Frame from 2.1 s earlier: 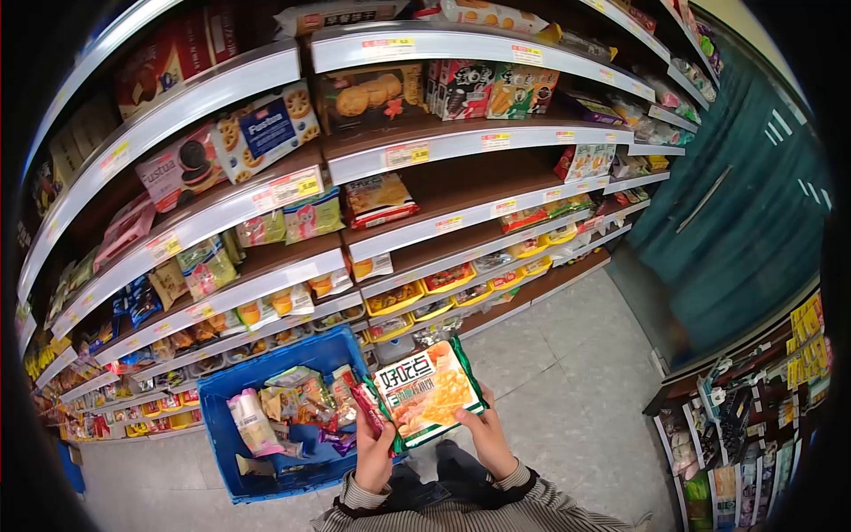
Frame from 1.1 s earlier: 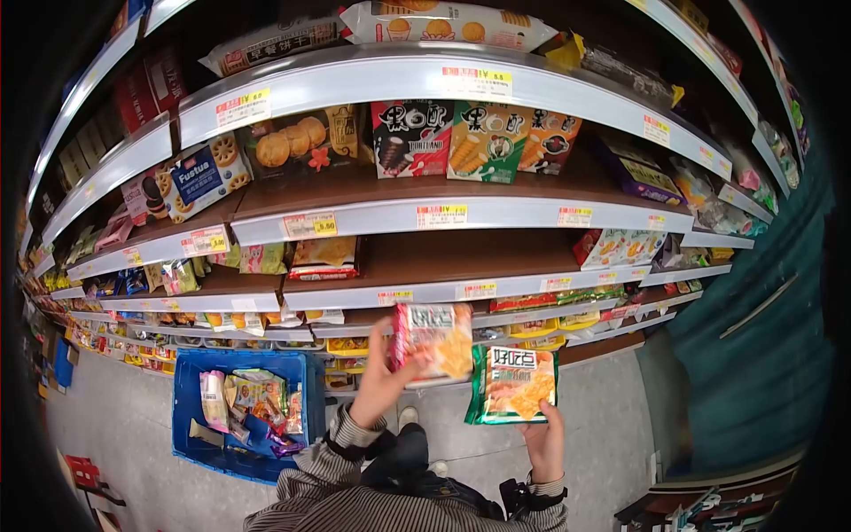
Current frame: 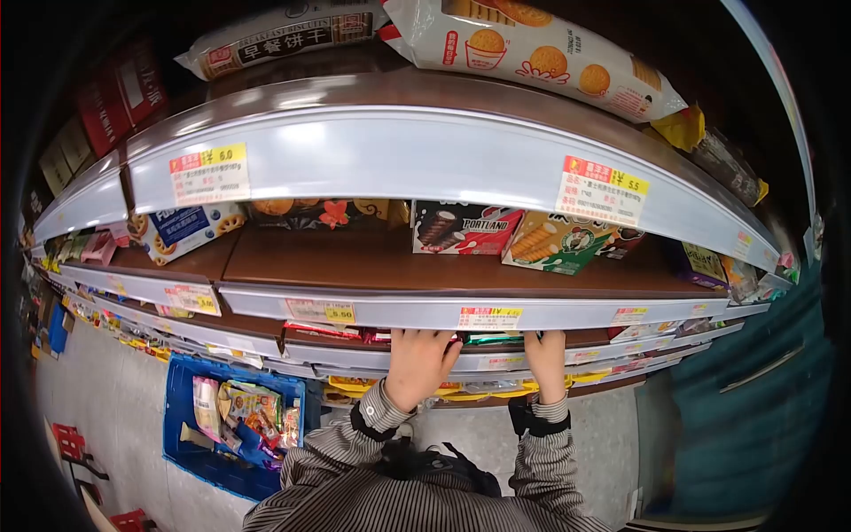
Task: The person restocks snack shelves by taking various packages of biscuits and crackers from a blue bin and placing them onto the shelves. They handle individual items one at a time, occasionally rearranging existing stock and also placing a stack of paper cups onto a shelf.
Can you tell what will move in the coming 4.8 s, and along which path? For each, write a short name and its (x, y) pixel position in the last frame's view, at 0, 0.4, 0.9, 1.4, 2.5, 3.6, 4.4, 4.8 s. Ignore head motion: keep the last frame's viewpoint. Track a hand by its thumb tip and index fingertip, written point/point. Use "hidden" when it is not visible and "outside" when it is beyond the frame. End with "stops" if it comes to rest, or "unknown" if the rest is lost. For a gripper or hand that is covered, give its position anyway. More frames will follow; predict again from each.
green cracker pack: (495, 339) (495, 326) (500, 319) stops
dark red cracker pack: (428, 338) (410, 319) stops
pink bag of paper cups: (206, 408) (206, 408) (206, 408) (206, 408) (206, 408) (175, 425) (229, 518) (245, 504)
left hand: (456, 347)/(451, 325) (450, 414)/(451, 387) (351, 484)/(344, 470) (280, 511)/(275, 497) (258, 481)/(252, 463) (167, 429)/(173, 426) (226, 416)/(215, 387) (232, 405)/(227, 388)
right hand: (527, 327)/(533, 313) (531, 323)/(535, 311) (543, 382)/(542, 371) (360, 518)/(354, 511) outside (216, 502)/(219, 494) outside/(259, 525) outside/(281, 522)

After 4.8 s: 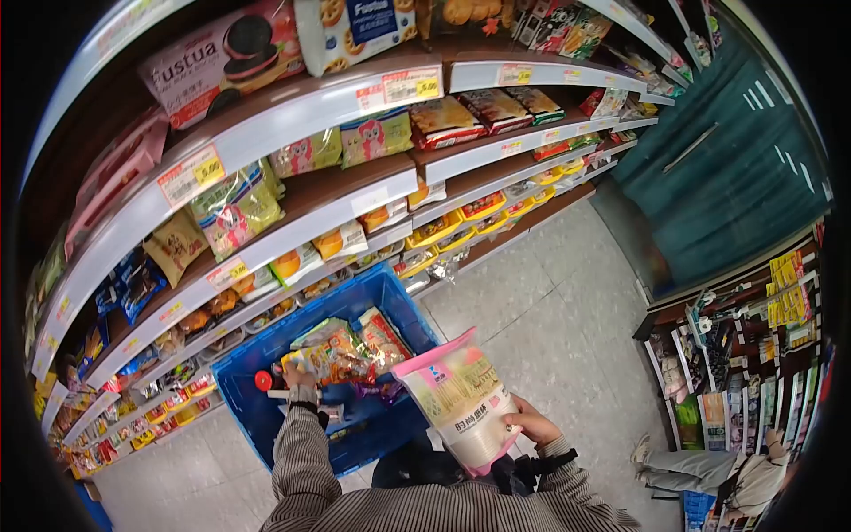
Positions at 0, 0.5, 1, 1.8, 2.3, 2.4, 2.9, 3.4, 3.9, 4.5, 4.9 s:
pink bag of paper cups: (460, 402) (525, 336) (632, 297) (673, 169) (668, 132) (673, 125) (673, 67) (662, 47) stops
tan snack packet: (314, 363) (391, 371) hidden hidden hidden hidden (663, 140) (661, 139) (660, 139) (656, 126) (664, 113)
left hand: (308, 372)/(290, 360) (389, 380)/(385, 359) (588, 291)/(594, 299) (645, 182)/(640, 179) (671, 160)/(665, 149) (674, 158)/(666, 144) (673, 154)/(658, 135) (667, 148)/(653, 130) (665, 147)/(652, 128) (658, 128)/(648, 119) (662, 117)/(654, 108)
right hand: (502, 420)/(490, 394) (556, 375)/(555, 343) (648, 326)/(638, 315) (678, 212)/(685, 191) (687, 163)/(687, 158) (690, 153)/(693, 149) (686, 88)/(694, 83) (677, 64)/(679, 54) (676, 66)/(678, 55) (673, 112)/(669, 108) (675, 118)/(669, 113)

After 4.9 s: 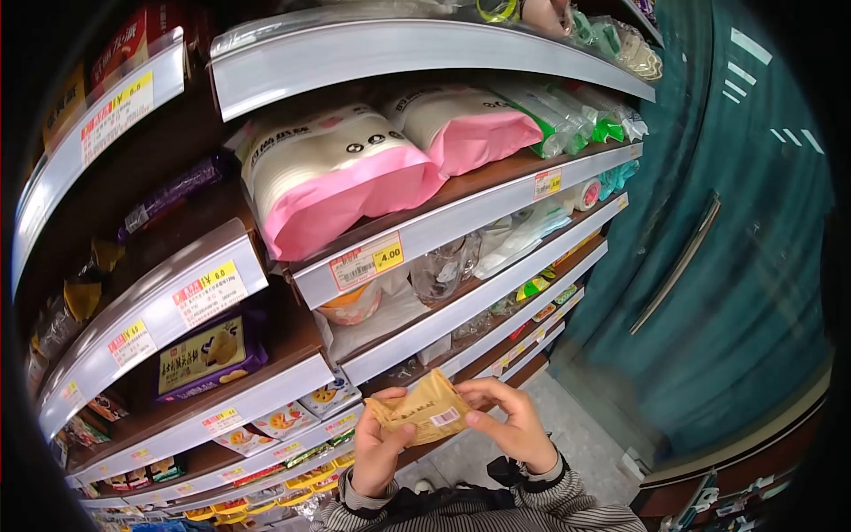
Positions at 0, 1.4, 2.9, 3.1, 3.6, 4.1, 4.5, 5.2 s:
tan snack packet: (422, 408) (449, 531) hidden hidden hidden hidden hidden hidden
left hand: (412, 425)/(398, 391) outside/(430, 529) unknown
right hand: (465, 413)/(459, 389) (436, 511)/(422, 519) unknown

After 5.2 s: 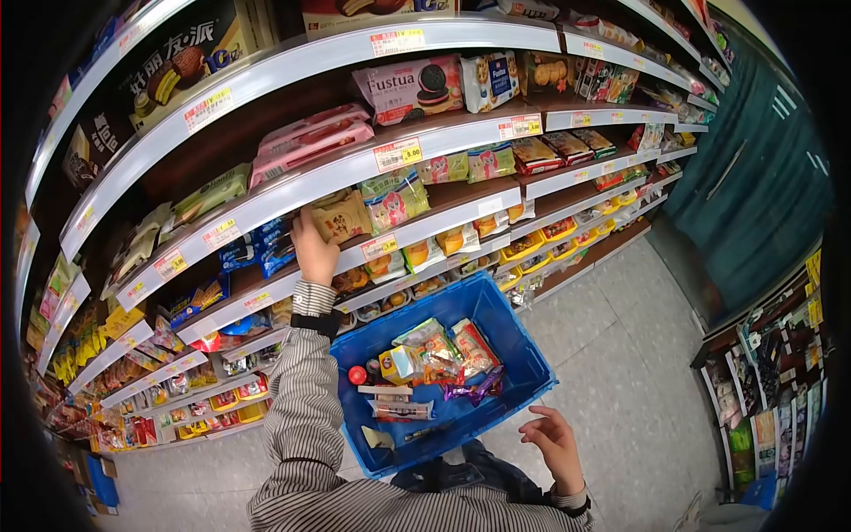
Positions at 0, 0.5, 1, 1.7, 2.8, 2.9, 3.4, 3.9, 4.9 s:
orange and green rice cracker packs: (433, 350) (433, 350) (433, 350) (421, 352) (464, 351) (476, 365) (561, 391) (678, 367) (706, 226)
small clear snack packet: hidden hidden hidden hidden (415, 369) (420, 380) (484, 423) (652, 351) hidden
left hand: (329, 233)/(310, 201) (380, 302)/(376, 288) (444, 379)/(436, 370) (450, 362)/(454, 350) (435, 371)/(432, 361) (442, 385)/(443, 374) (485, 415)/(494, 404) (659, 359)/(664, 364) (701, 226)/(698, 231)
right hand: (529, 432)/(530, 410) (524, 426)/(523, 406) (538, 429)/(537, 414) (566, 424)/(564, 417) (540, 389)/(540, 367) (528, 396)/(532, 369) (568, 412)/(565, 400) (689, 379)/(677, 384) (715, 242)/(711, 240)

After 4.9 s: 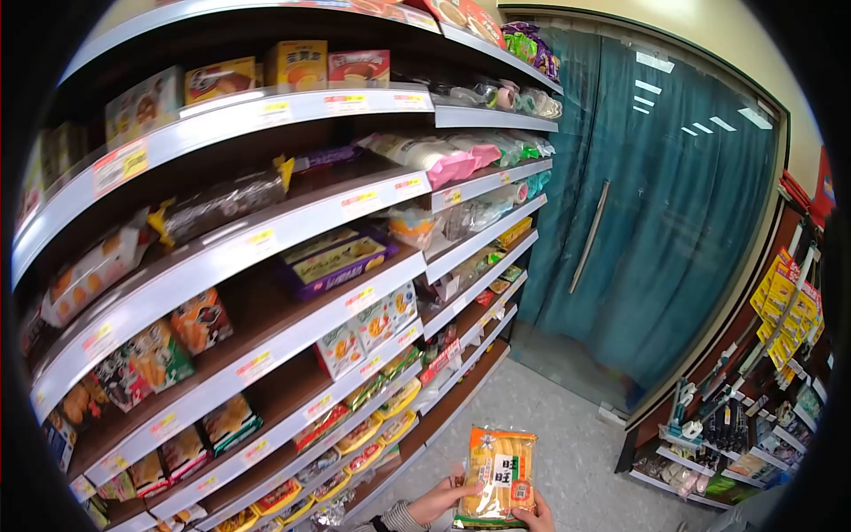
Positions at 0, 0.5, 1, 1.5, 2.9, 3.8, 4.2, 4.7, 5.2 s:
orange and green rice cracker packs: (499, 475) (501, 384) (442, 407) (368, 449) hidden hidden hidden hidden hidden
small clear snack packet: hidden hidden (416, 435) outside (348, 503) (328, 499) (329, 500) (316, 474) hidden
left hand: (479, 488)/(486, 482) (486, 406)/(485, 402) (440, 427)/(436, 424) (368, 527)/(363, 514) (332, 504)/(339, 495) outside outside outside outside
right hand: (515, 510)/(520, 488) (530, 404)/(522, 385) (479, 414)/(467, 400) (404, 453)/(395, 437) (385, 416)/(379, 412) (332, 505)/(332, 504) (330, 507)/(334, 503) (315, 469)/(320, 465) (313, 469)/(327, 464)

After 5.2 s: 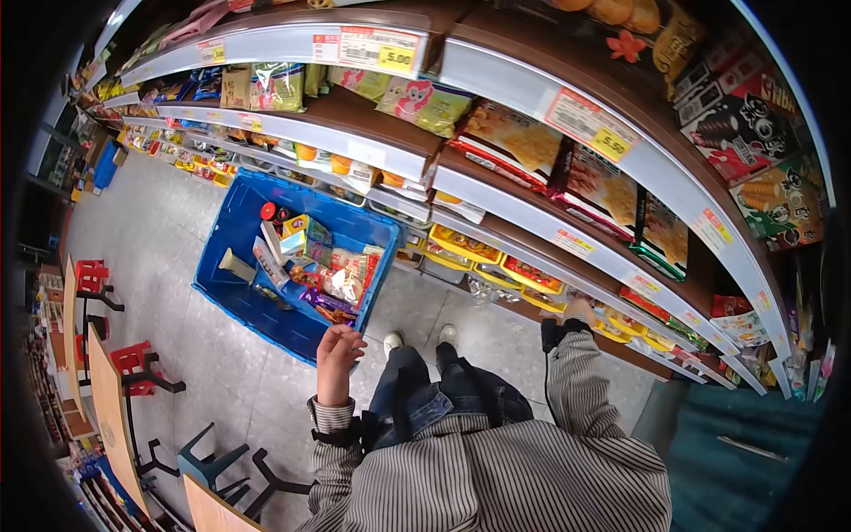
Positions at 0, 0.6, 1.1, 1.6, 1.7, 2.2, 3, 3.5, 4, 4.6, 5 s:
red rice cracker bag: (351, 275) (351, 275) (352, 265) (341, 261) (334, 260) (396, 343) (602, 451) (592, 402) (638, 364) (643, 306) (644, 301)
left hand: (350, 335)/(350, 329) (343, 280)/(351, 287) (344, 266)/(351, 280) (335, 272)/(338, 270) (314, 266)/(324, 267) (367, 329)/(383, 279) (535, 437)/(543, 382) (539, 383)/(548, 359) (575, 377)/(583, 363) (407, 344)/(416, 331) (394, 368)/(402, 355)
right hand: (574, 291)/(580, 299) (548, 339)/(551, 338) (494, 397)/(497, 388) (499, 390)/(502, 380) (502, 385)/(503, 374) (506, 413)/(522, 369) (565, 459)/(582, 416) (581, 435)/(578, 408) (623, 397)/(621, 376) (672, 298)/(668, 295) (666, 311)/(662, 315)

